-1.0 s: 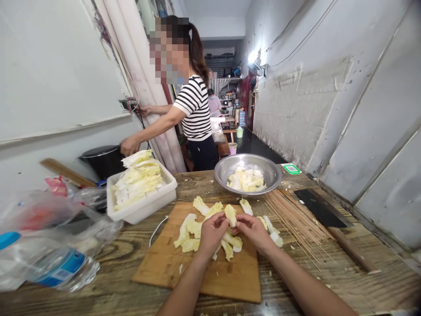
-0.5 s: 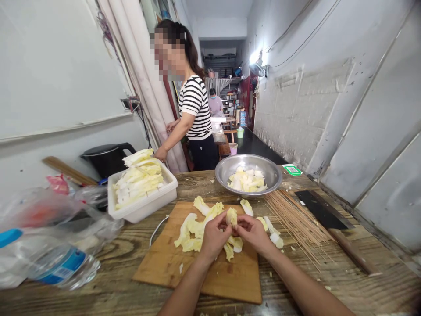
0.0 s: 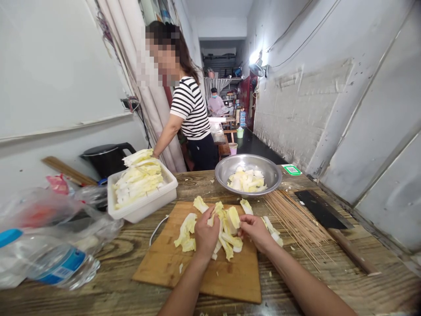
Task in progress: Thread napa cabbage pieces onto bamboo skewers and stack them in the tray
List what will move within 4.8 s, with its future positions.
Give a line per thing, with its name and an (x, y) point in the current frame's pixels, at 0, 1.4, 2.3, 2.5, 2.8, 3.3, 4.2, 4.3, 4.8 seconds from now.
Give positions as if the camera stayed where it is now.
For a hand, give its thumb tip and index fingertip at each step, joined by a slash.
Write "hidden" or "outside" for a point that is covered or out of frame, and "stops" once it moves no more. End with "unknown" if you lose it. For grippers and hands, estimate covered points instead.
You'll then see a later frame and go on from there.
napa cabbage leaf with white stem: hidden hidden (249, 181) (241, 184) (231, 214) (222, 211) (220, 213) stops
broad pale cabbage leaf: hidden hidden hidden hidden hidden (248, 182) (254, 174) (249, 181) (249, 181)
left hand: (215, 214)/(216, 206) (224, 219)/(227, 213) (228, 225)/(234, 217) (229, 222)/(226, 207) (226, 221)/(226, 214) (221, 220)/(224, 212) stops
right hand: (238, 225)/(237, 225) (276, 176)/(274, 175) (251, 177)/(249, 179) (243, 184)/(239, 184) (235, 205)/(232, 205) (249, 185)/(250, 184) (257, 169)/(257, 168) (258, 168)/(258, 166) (283, 217)/(284, 216)

